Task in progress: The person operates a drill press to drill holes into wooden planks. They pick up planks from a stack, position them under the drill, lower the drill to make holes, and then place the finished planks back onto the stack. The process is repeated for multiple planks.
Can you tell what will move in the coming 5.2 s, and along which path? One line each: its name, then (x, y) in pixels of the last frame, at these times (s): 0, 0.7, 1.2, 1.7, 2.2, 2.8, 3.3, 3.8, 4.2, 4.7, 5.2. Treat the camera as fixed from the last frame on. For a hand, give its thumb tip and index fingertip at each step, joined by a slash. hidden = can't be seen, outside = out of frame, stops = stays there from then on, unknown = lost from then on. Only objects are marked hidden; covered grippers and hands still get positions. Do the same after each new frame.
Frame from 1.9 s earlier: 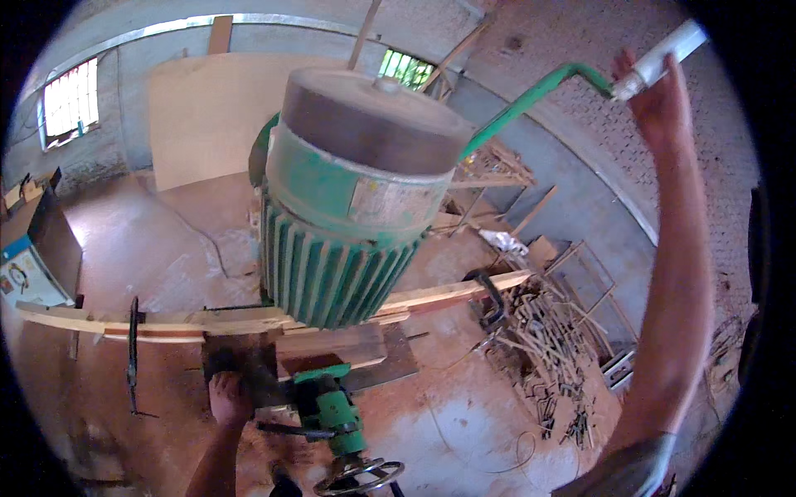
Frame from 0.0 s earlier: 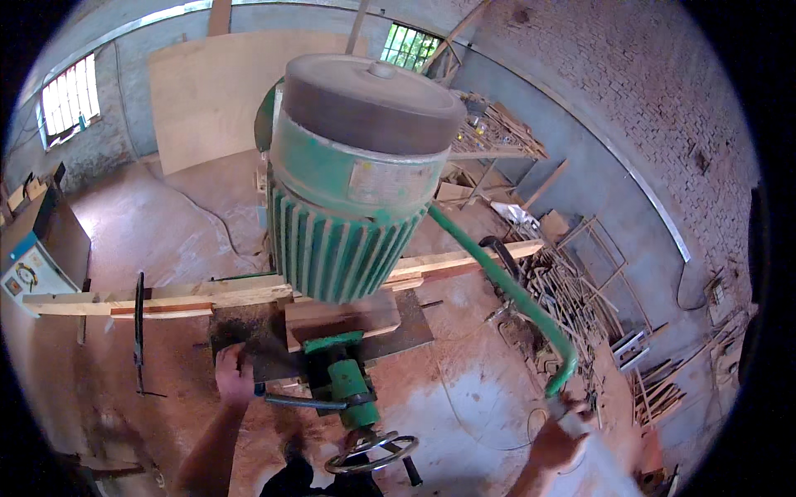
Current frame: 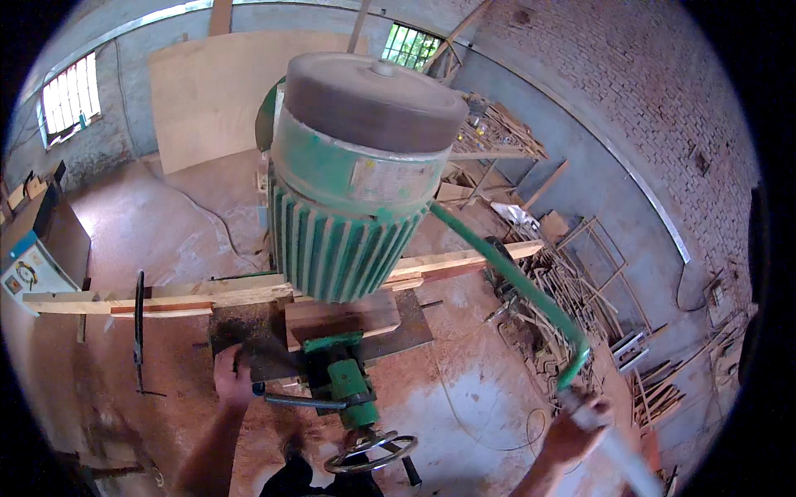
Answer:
curved light wooden plank: (361, 293) (361, 291) (366, 284) (460, 299) outside hidden hidden hidden hidden hidden hidden
green drill feed lever with white grip: (560, 321) (591, 44) stops
black clamp lever: (302, 401) (357, 390) (396, 380) stops
left hand: (244, 361)/(239, 350) (417, 373)/(401, 345) (392, 407)/(367, 369) (329, 494)/(288, 466) unknown
right hand: (608, 426)/(601, 403) (418, 282)/(410, 286) (427, 262)/(416, 265) (535, 272)/(520, 260) outside unknown

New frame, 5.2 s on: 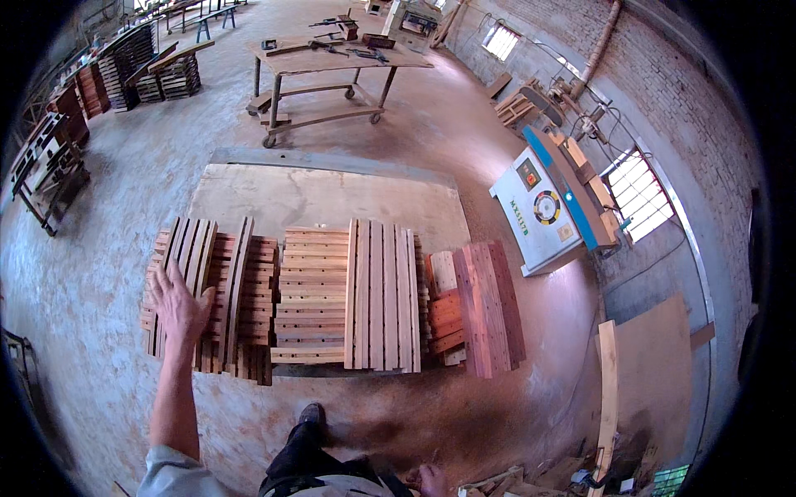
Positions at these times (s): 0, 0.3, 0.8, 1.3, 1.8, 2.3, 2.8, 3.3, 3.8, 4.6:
curved light wooden plank: (351, 294) (349, 293) (344, 296) (390, 360) outside outside outside outside outside outside
left hand: (208, 294)/(177, 263) (343, 337)/(330, 326) (335, 330)/(341, 327) (354, 419)/(361, 406) outside outside outside/(575, 495) (597, 485)/(594, 486) (607, 478)/(605, 480) outside
right hand: (420, 465)/(414, 466) (421, 460)/(416, 460) (418, 479)/(415, 475) (421, 460)/(425, 448) outside outside unknown

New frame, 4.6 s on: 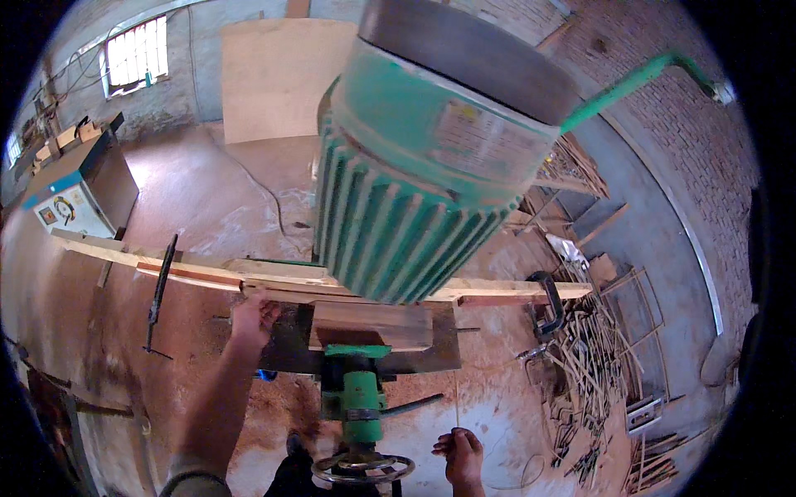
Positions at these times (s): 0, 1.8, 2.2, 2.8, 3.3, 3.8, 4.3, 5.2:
curved light wooden plank: (311, 296) (311, 297) (314, 295) (307, 295) (309, 294) (304, 296) (309, 298) (398, 302)
green drill feed lever with white grip: (653, 67) (687, 177) (672, 295) (604, 371) (552, 386) (662, 71) stops
black clamp lever: (413, 405) (413, 405) (413, 405) (413, 405) (413, 405) (413, 405) (399, 408) (295, 400)
left hand: (263, 289)/(266, 290) (263, 286)/(264, 282) (264, 285)/(266, 285) (264, 285)/(266, 285) (257, 285)/(261, 285) (237, 286)/(237, 289) (240, 287)/(238, 290) (314, 295)/(315, 284)

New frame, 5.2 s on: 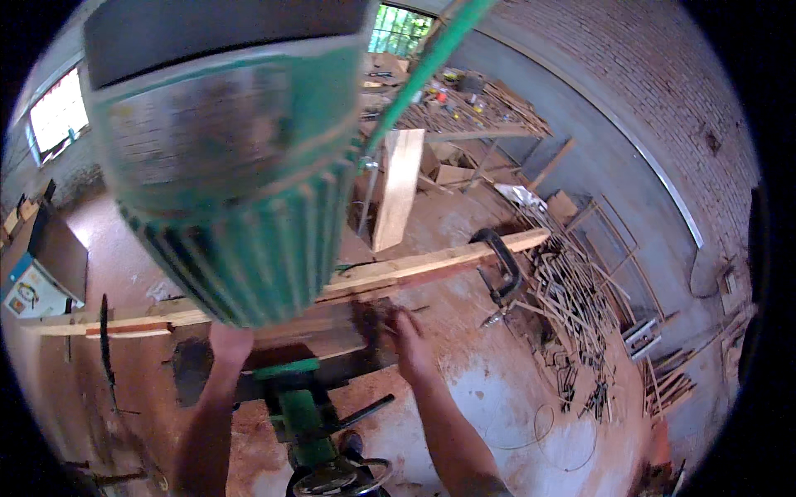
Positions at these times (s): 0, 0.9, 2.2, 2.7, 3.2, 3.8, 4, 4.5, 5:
curved light wooden plank: (326, 302) (328, 302) (328, 302) (328, 302) (328, 302) (321, 300) (314, 302) (415, 275) hidden
green drill feed lever with white grip: (454, 31) (454, 31) (602, 318) (511, 366) (629, 102) (464, 4) (464, 4) (464, 4) hidden
black clamp lever: (364, 411) (364, 411) (364, 411) (364, 411) (247, 422) (357, 413) (360, 414) (371, 415) hidden
left hand: (244, 315)/(243, 303) (214, 371)/(212, 366) (218, 371)/(216, 364) (217, 371)/(215, 363) (201, 404)/(207, 394) (405, 424)/(403, 388) (404, 442)/(392, 402) outside/(247, 478) unknown
right hand: (406, 319)/(399, 311) (577, 138)/(553, 139) unknown

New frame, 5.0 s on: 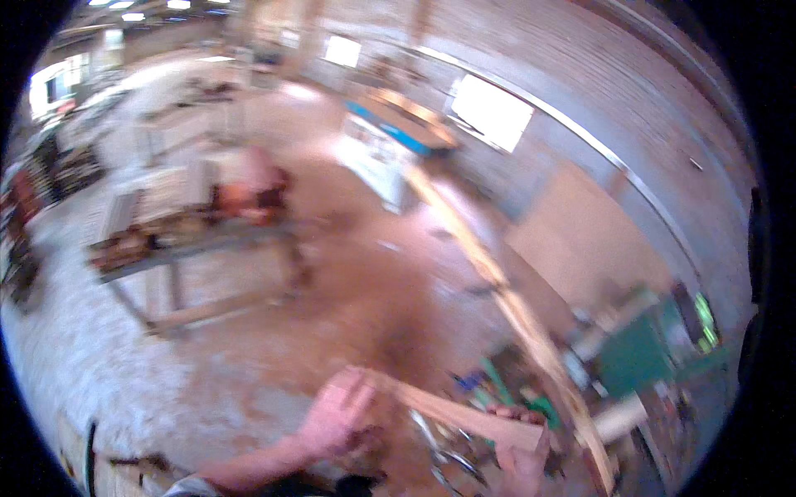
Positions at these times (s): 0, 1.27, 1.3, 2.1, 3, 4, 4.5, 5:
curved light wooden plank: (454, 413) (120, 258) (118, 255) (119, 210) (117, 207) (105, 206) stops
left hand: (376, 426)/(371, 382) (121, 278)/(126, 279) (120, 274)/(125, 276) (118, 224)/(114, 222) (123, 220)/(105, 218) (101, 229)/(93, 232) stops
right hand: (523, 443)/(528, 419) (244, 262)/(242, 268) (243, 265)/(241, 271) (181, 233)/(185, 240) (172, 230)/(175, 237) (118, 208)/(124, 208) (121, 211)/(126, 212) (123, 209)/(128, 217)

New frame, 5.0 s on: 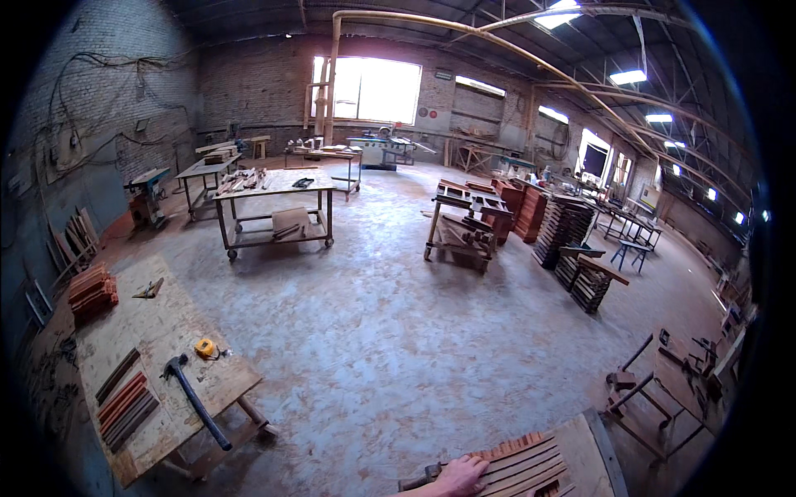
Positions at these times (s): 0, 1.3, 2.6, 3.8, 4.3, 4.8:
left hand: (487, 483)/(485, 471) (469, 476)/(467, 456) outside (387, 442)/(422, 430) (308, 358)/(306, 361) (323, 339)/(319, 346)
right hand: (531, 493)/(524, 493) outside outside (347, 424)/(348, 428) (378, 335)/(379, 340) (391, 279)/(392, 286)

